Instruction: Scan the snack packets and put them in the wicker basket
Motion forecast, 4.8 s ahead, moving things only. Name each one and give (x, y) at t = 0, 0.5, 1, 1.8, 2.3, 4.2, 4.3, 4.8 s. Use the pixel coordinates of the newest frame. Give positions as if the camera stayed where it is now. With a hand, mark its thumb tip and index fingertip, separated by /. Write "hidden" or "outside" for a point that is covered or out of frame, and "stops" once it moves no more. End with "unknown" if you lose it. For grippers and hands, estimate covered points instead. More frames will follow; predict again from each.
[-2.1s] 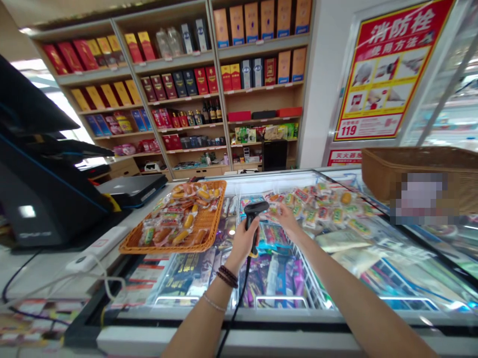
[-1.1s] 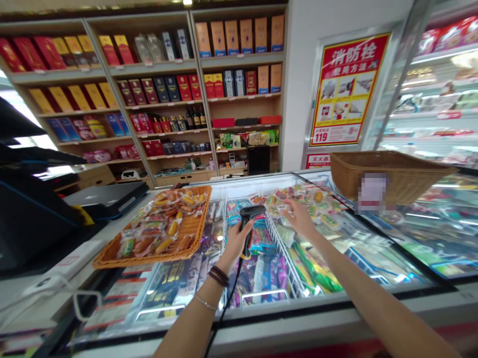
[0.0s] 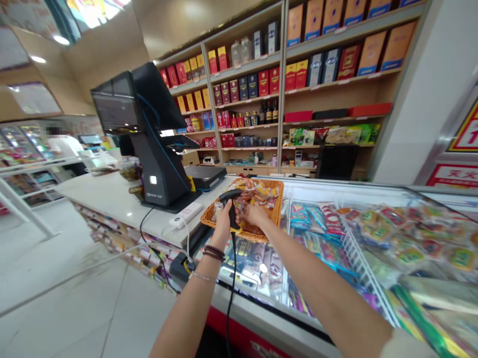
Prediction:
black handheld barcode scanner: (230, 199) (232, 201) (255, 199) (313, 217) (317, 220) (236, 195) (231, 201) (233, 203)
clear packet with orange snack: hidden hidden (281, 202) (331, 224) (332, 226) hidden hidden hidden
left hand: (233, 194)/(233, 212) (236, 195)/(233, 210) (267, 196)/(261, 209) (327, 222)/(313, 232) (330, 226)/(317, 235) (244, 194)/(237, 208) (239, 197)/(233, 212) (239, 201)/(234, 213)

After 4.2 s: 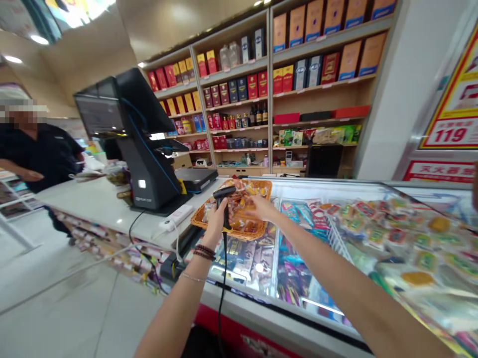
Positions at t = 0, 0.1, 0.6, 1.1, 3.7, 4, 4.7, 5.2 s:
black handheld barcode scanner: (224, 196) (220, 201) (222, 203) (228, 203) (306, 208) (327, 202) (233, 193) (221, 203)
clear packet with red snack: hidden hidden (247, 215) (256, 203) (329, 211) (438, 224) hidden hidden
left hand: (232, 194)/(226, 208) (227, 198)/(222, 212) (228, 201)/(223, 213) (234, 199)/(228, 212) (314, 211)/(305, 223) (337, 207)/(326, 221) (240, 191)/(235, 205) (226, 200)/(221, 214)
right hand: (244, 214)/(247, 206) (240, 231)/(243, 219) (247, 223)/(246, 221) (252, 205)/(259, 203) (330, 207)/(336, 207) (429, 213)/(434, 219) (269, 195)/(263, 187) (239, 224)/(234, 222)

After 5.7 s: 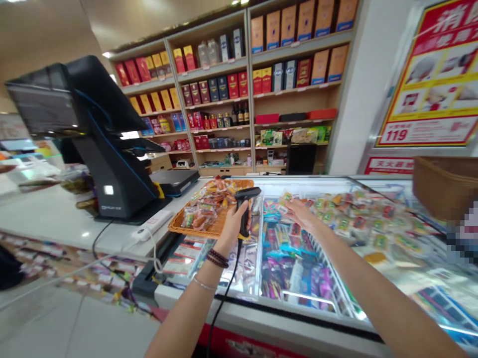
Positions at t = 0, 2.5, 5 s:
black handheld barcode scanner: (245, 198) hidden (271, 207)
clear snack packet with green label: (285, 202) (378, 200) hidden
right hand: (276, 200)/(280, 201) (377, 198)/(376, 195) (284, 201)/(302, 184)

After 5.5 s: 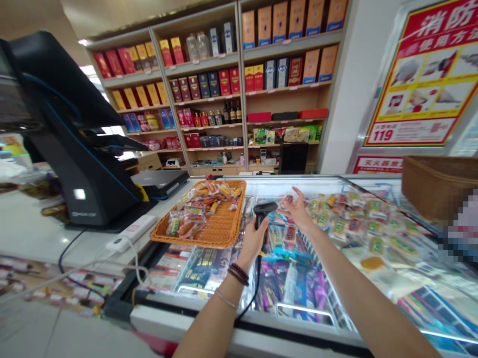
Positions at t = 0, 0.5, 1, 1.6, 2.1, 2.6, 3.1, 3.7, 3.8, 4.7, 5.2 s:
black handheld barcode scanner: (263, 211) (263, 211) (270, 215) (269, 215) (278, 202) (229, 187) (186, 203) (197, 197) (217, 192) (273, 211) (275, 212)
snack packet with red label: (286, 203) (284, 206) (287, 205) (287, 206) (325, 193) hidden hidden hidden hidden hidden hidden
yellow-green snack packet: hidden hidden hidden hidden hidden hidden (213, 203) (242, 202) (260, 203) (292, 199) (291, 199)
left hand: (271, 214)/(264, 228) (271, 214)/(264, 227) (277, 222)/(267, 233) (276, 221)/(268, 232) (287, 206)/(278, 219) (235, 187)/(231, 200) (191, 198)/(194, 216) (204, 194)/(204, 210) (225, 194)/(223, 209) (280, 215)/(272, 228) (281, 218)/(273, 231)
right hand: (278, 201)/(287, 186) (278, 215)/(277, 195) (283, 217)/(276, 194) (281, 217)/(275, 195) (316, 198)/(310, 184) (289, 182)/(285, 174) (217, 210)/(208, 208) (236, 198)/(237, 199) (251, 202)/(253, 199) (283, 196)/(283, 194) (284, 195)/(285, 194)

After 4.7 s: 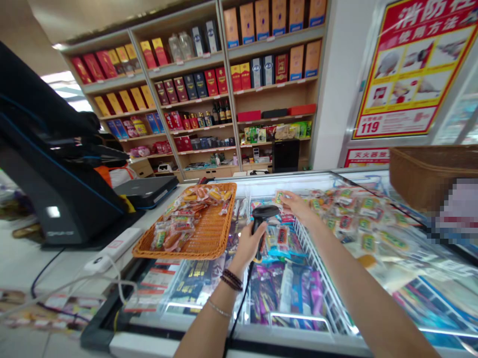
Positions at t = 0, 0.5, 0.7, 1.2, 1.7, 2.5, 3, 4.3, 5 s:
black handheld barcode scanner: (263, 215) (265, 215) (266, 216) (267, 217) (262, 214) (265, 216) (284, 202) hidden (176, 215)
left hand: (270, 219)/(264, 232) (271, 221)/(264, 235) (272, 222)/(266, 232) (273, 223)/(266, 234) (268, 220)/(260, 233) (272, 224)/(263, 234) (293, 205)/(282, 221) unknown

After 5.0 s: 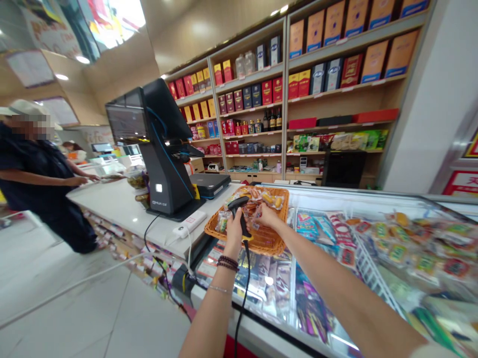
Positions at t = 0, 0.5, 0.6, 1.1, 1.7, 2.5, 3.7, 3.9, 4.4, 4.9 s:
black handheld barcode scanner: (238, 207) (290, 205) (309, 208) (328, 226) (337, 234) (339, 234) (344, 235) (335, 225) (282, 197) (251, 205)
clear packet with reddish-brown snack: (256, 213) (323, 212) (343, 212) (355, 223) (357, 225) (357, 227) (362, 225) (362, 223) hidden hidden
left hand: (243, 203)/(242, 218) (300, 205)/(292, 219) (321, 209)/(310, 223) (338, 234)/(325, 247) (346, 244)/(331, 255) (349, 243)/(333, 251) (353, 246)/(335, 255) (343, 234)/(330, 245) (289, 199)/(285, 213) (255, 202)/(255, 216)

